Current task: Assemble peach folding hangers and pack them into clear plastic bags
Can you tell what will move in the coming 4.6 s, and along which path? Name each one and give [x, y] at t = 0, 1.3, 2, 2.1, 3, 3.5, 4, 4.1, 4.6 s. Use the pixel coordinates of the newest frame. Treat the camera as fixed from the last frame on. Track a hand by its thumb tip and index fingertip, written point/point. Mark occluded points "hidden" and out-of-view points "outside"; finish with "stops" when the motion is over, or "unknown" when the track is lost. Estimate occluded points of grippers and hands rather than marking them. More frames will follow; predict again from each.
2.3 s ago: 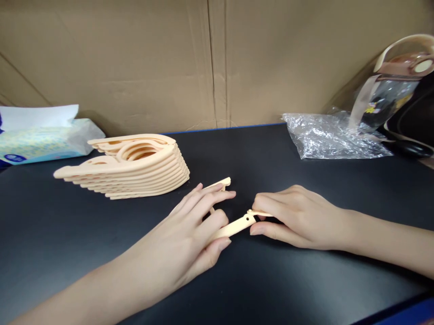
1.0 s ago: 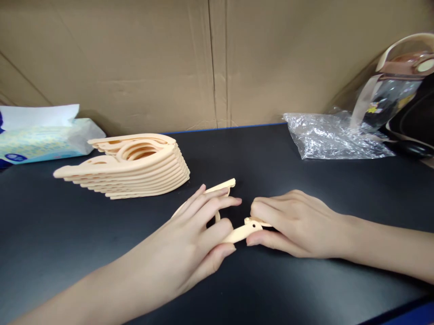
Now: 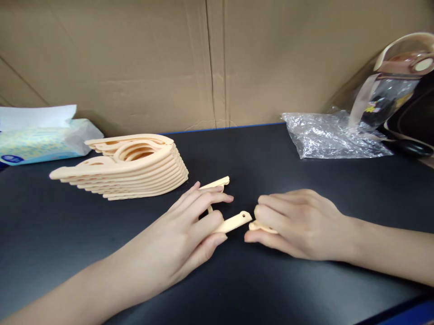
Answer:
peach folding hanger: [217, 211] [218, 214] [218, 214] [218, 215] [219, 220] stops
peach hanger arm piece: [263, 227] [262, 217] [263, 218] [264, 220] [260, 226] [263, 232] stops
left hand: [217, 229]/[219, 238] [220, 236]/[220, 243] [221, 236]/[223, 239] [221, 235]/[223, 240] [221, 239]/[224, 245] [222, 244]/[227, 246] stops

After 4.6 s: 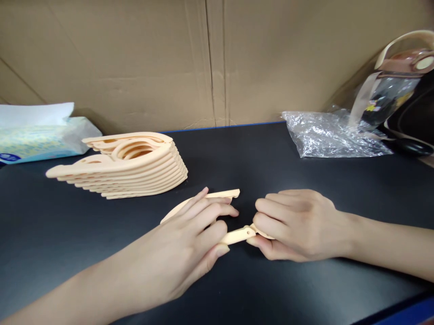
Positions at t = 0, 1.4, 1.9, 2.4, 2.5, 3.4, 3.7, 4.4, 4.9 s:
peach folding hanger: [220, 220] [223, 224] [225, 219] [228, 213] [229, 213] [226, 222] stops
peach hanger arm piece: [263, 233] [266, 236] [280, 193] [261, 166] [260, 164] [252, 202] [252, 208] [251, 207] [252, 211]
left hand: [220, 242]/[226, 248] [223, 244]/[226, 245] [223, 236]/[228, 235] [220, 229]/[234, 198] [220, 228]/[233, 197] [218, 231]/[229, 191] [221, 231]/[228, 190] [219, 231]/[226, 190] [216, 231]/[226, 189]
right hand: [251, 229]/[268, 235] [259, 227]/[254, 228] [260, 207]/[251, 211] [270, 175]/[263, 185] [271, 172]/[263, 181] [265, 208]/[271, 218] [264, 212]/[270, 219] [262, 209]/[266, 218] [256, 238]/[266, 225]

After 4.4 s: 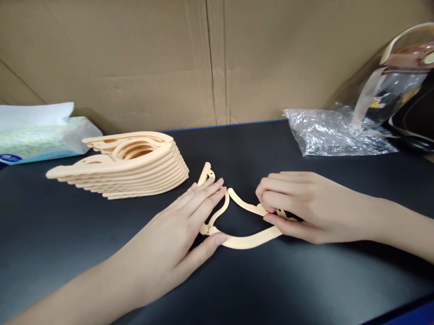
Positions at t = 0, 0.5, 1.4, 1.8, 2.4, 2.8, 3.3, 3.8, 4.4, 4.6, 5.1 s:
peach folding hanger: [229, 223] [229, 224] [227, 217] [230, 212] [233, 209] [233, 210] [233, 212] [243, 217] [234, 228] [232, 228] [230, 224]
peach hanger arm piece: [254, 208] [256, 212] [245, 229] hidden hidden hidden hidden hidden hidden hidden hidden
left hand: [222, 232]/[229, 191] [219, 232]/[229, 189] [225, 240]/[228, 190] [223, 235]/[229, 189] [215, 221]/[228, 188] [219, 224]/[229, 197] [201, 215]/[231, 203] [217, 218]/[229, 193] [229, 254]/[232, 193] [231, 253]/[231, 195] [230, 256]/[220, 194]
right hand: [265, 210]/[270, 219] [260, 239]/[270, 226] [265, 228]/[273, 239] [263, 221]/[270, 233] [259, 210]/[253, 206] [257, 202]/[253, 199] [259, 202]/[252, 202] [256, 225]/[244, 197] [262, 266]/[229, 203] [256, 242]/[239, 191] [256, 215]/[252, 208]

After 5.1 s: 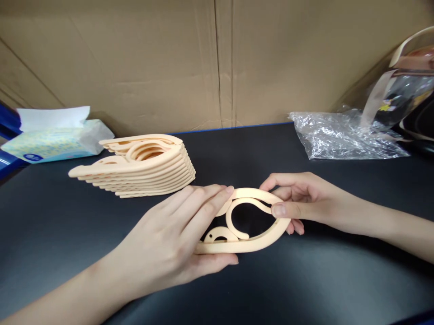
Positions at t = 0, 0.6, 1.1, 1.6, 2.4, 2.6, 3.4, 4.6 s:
peach folding hanger: [237, 223] [234, 228] [111, 124] [127, 143] [127, 147] stops
clear plastic bag: [340, 137] [340, 137] [340, 137] [340, 137] [340, 137] [340, 137] [340, 137] [342, 128]
left hand: [237, 254]/[228, 194] [237, 251]/[234, 195] [127, 146]/[120, 87] [131, 157]/[131, 122] [133, 160]/[122, 114] [137, 166]/[127, 117] [188, 192]/[202, 148] [224, 239]/[236, 202]
right hand: [263, 214]/[258, 209] [263, 211]/[255, 215] [266, 186]/[259, 194] [267, 193]/[261, 198] [267, 196]/[261, 202] [267, 197]/[260, 202] [266, 198]/[259, 202] [324, 148]/[324, 156]

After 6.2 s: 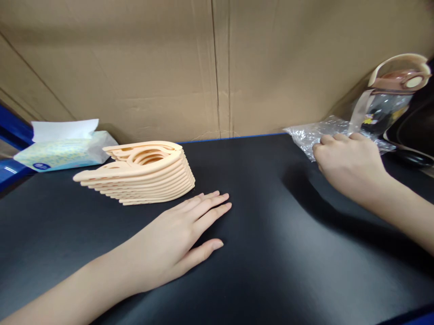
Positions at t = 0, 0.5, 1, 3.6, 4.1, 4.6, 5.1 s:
clear plastic bag: [332, 134] [332, 137] [273, 160] [287, 220] [279, 221] [281, 223] [283, 224]
left hand: [218, 241]/[234, 208] [220, 241]/[234, 209] [221, 234]/[229, 209] [228, 242]/[221, 195] [235, 272]/[229, 198] [229, 266]/[230, 198] [226, 268]/[229, 198]
right hand: [325, 151]/[326, 162] [321, 154]/[322, 163] [294, 190]/[267, 186] [284, 287]/[271, 287] [288, 179]/[312, 190] [271, 185]/[252, 173] [269, 189]/[260, 176]

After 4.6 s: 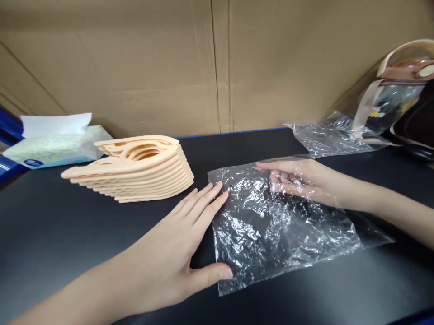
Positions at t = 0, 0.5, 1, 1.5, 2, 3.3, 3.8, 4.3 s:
clear plastic bag: [285, 222] [286, 223] [275, 226] [268, 229] stops
left hand: [229, 268]/[230, 196] [226, 270]/[230, 196] [226, 288]/[221, 189] [221, 321]/[213, 196] [210, 317]/[211, 199] unknown
right hand: [274, 183]/[254, 170] [271, 186]/[262, 172] [271, 253]/[239, 203] [276, 263]/[238, 196] [314, 222]/[274, 191] [299, 168]/[293, 172] [297, 172]/[288, 174] [298, 174]/[282, 164]

